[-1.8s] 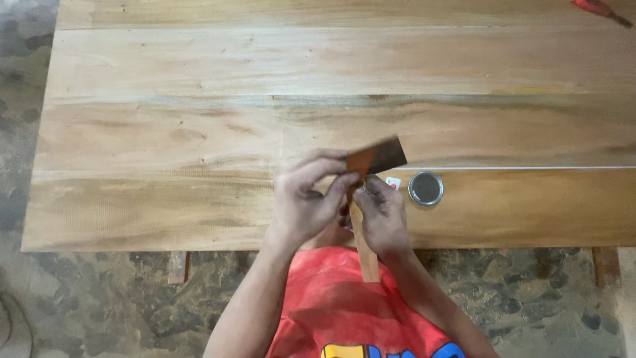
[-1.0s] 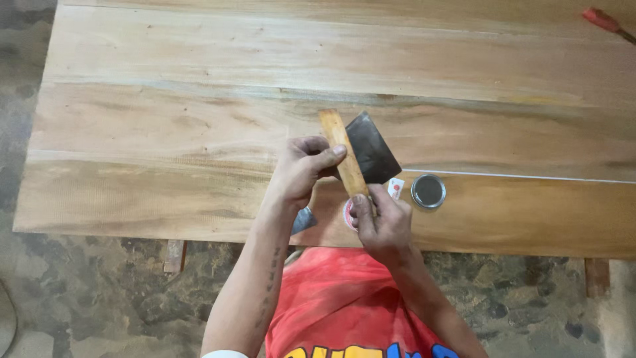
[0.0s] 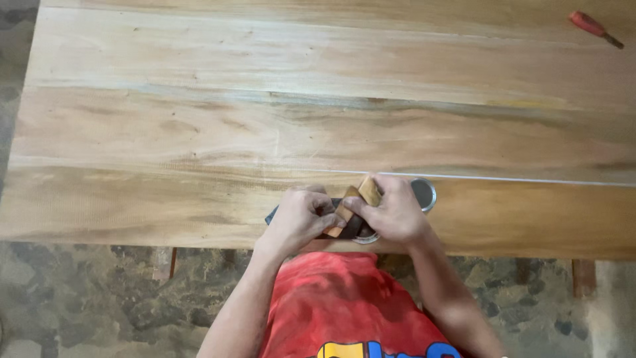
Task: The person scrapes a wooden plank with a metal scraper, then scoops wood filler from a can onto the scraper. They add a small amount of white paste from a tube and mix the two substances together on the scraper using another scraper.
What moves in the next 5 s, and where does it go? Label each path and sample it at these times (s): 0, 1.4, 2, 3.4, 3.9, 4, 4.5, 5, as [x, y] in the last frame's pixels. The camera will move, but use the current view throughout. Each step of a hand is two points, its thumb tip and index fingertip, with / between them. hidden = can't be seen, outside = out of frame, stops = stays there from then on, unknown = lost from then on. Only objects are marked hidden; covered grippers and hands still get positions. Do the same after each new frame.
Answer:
large metal scraper blade: [350, 219] [324, 178] [393, 172] [410, 196] [401, 193] [399, 191] [380, 185] [363, 176]
flat wooden stick: [369, 191] [391, 227] [416, 218] [403, 231] [392, 237] [390, 237] [382, 245] [385, 245]
open can of wood filler: [365, 236] [365, 236] [387, 204] [413, 218] [420, 219] [418, 218] [411, 214] [396, 204]
left hand: [343, 220]/[329, 214] [324, 197]/[323, 186] [393, 191]/[388, 182] [397, 215]/[396, 199] [386, 213]/[386, 199] [385, 211]/[384, 199] [373, 207]/[370, 194] [364, 198]/[356, 187]
right hand: [351, 203]/[358, 196] [409, 264]/[410, 244] [433, 236]/[432, 223] [414, 241]/[407, 234] [402, 247]/[399, 234] [400, 248]/[398, 235] [388, 250]/[386, 241] [402, 262]/[402, 252]

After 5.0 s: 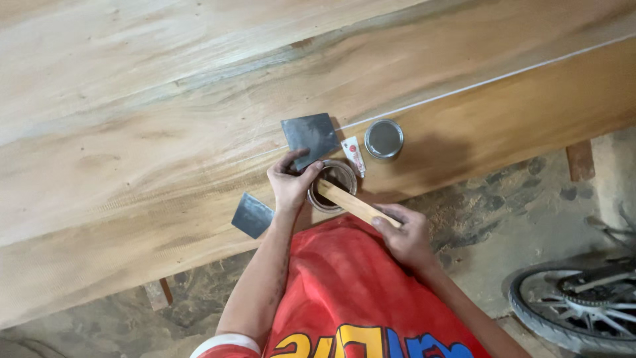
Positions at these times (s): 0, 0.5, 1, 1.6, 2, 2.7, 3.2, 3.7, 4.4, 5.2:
large metal scraper blade: [310, 139] [286, 139] [249, 157] [282, 181] [269, 184] [268, 188] [270, 194] [293, 192] [292, 184] [287, 191]
flat wooden stick: [356, 206] [367, 209] [378, 202] [370, 183] [374, 182] [339, 181] [341, 184] [360, 195] [411, 198] [377, 208]
open can of wood filler: [332, 186] [304, 194] stops
left hand: [319, 165]/[309, 153] [284, 152]/[282, 151] [246, 169]/[232, 156] [272, 189]/[274, 153] [249, 174]/[253, 149] [226, 158]/[260, 144] [242, 170]/[270, 156] [267, 169]/[294, 157] [271, 165]/[296, 156] [261, 169]/[285, 159]
right hand: [377, 219]/[375, 207] [397, 231]/[396, 215] [409, 222]/[407, 208] [416, 210]/[412, 190] [417, 205]/[413, 186] [379, 196]/[383, 187] [384, 217]/[371, 194] [422, 236]/[405, 206] [477, 237]/[466, 204] [433, 251]/[417, 224]

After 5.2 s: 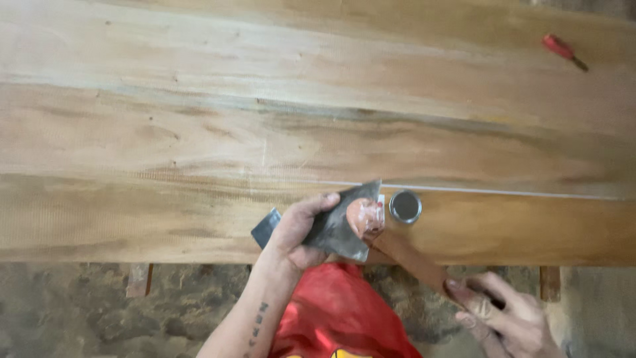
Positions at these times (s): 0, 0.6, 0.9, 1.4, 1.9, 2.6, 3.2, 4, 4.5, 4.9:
flat wooden stick: [415, 262] [419, 243] [406, 235] [415, 252] [404, 255] [426, 247] [389, 277] [392, 267] [383, 259] [397, 264]
right hand: [456, 314]/[452, 284] [459, 268]/[464, 256] [445, 267]/[446, 260] [458, 282]/[460, 279] [442, 284]/[445, 280] [445, 297]/[455, 272] [425, 300]/[410, 283] [430, 296]/[416, 279] [414, 286]/[401, 272] [432, 292]/[420, 276]

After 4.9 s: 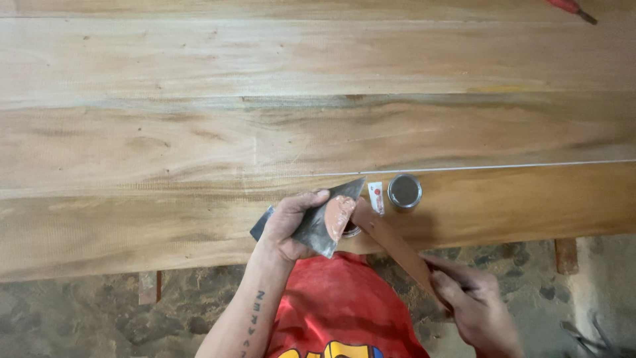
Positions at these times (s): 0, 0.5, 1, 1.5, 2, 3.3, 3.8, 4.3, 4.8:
large metal scraper blade: [326, 218] [328, 221] [326, 220] [330, 212] [330, 212] [337, 202] [326, 198] [316, 202] [322, 212]
flat wooden stick: [397, 251] [405, 266] [406, 259] [390, 236] [395, 240] hidden hidden hidden [386, 243]
left hand: [323, 194]/[341, 193] [329, 196]/[346, 196] [325, 194]/[340, 192] [323, 189]/[343, 189] [324, 189]/[342, 190] [328, 181]/[341, 179] [320, 179]/[327, 178] [307, 181]/[323, 172] [313, 191]/[331, 189]
right hand: [435, 276]/[423, 261] [443, 285]/[432, 267] [447, 284]/[438, 267] [422, 276]/[422, 253] [426, 283]/[424, 257] unknown

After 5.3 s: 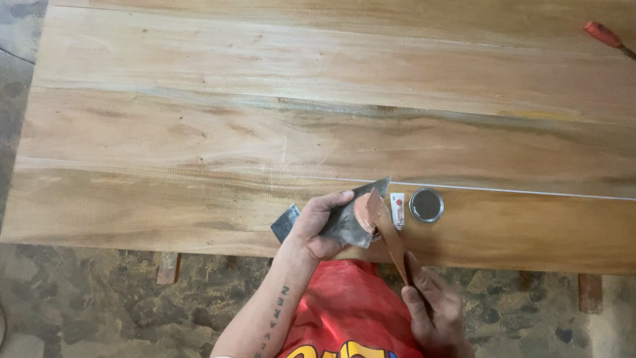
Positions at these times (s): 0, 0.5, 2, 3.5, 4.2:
large metal scraper blade: [355, 214] [346, 215] [282, 229] [264, 226] [289, 303]
flat wooden stick: [392, 242] [394, 251] [315, 128] stops
open can of wood filler: [376, 233] [376, 233] [376, 233] [363, 219] [350, 224]
round metal can lid: [426, 205] [426, 205] [421, 207] [391, 184] [375, 178]
left hand: [349, 193]/[369, 194] [342, 194]/[360, 196] [268, 218]/[281, 210] [246, 214]/[263, 206] [277, 302]/[284, 299]
right hand: [410, 286]/[414, 255] [422, 301]/[423, 267] [406, 219]/[435, 202] [365, 230]/[388, 189] [374, 197]/[379, 161]

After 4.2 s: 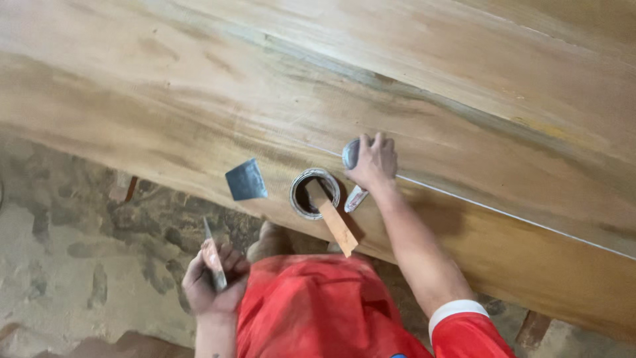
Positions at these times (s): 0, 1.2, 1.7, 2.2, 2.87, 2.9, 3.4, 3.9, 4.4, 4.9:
large metal scraper blade: [214, 256] [286, 134] [248, 115] [245, 208] [304, 209] [305, 209] [327, 197] [329, 196] [349, 213] [359, 237]
open can of wood filler: [315, 194] [321, 113] [283, 62] stops
round metal can lid: [352, 154] [356, 99] [348, 78] [347, 107] stops
small white paste tube: [356, 198] [356, 198] [356, 198] [354, 203] [358, 217] [359, 220] [404, 238] [409, 238] [389, 262] [406, 281]
left hand: [202, 252]/[210, 250] [272, 118]/[297, 110] [230, 102]/[248, 92] [227, 203]/[242, 188] [285, 206]/[289, 208] [286, 207]/[290, 210] [305, 190]/[312, 186] [310, 188]/[321, 184] [329, 212]/[325, 216] [335, 237]/[337, 245]
right hand: [349, 173]/[365, 137] [350, 120]/[353, 103] [333, 101]/[363, 78] [366, 213]/[355, 201] [373, 214]/[367, 196] [374, 216]/[369, 197] [440, 213]/[427, 180] [430, 210]/[431, 190] [427, 249]/[417, 218] [449, 259]/[451, 244]

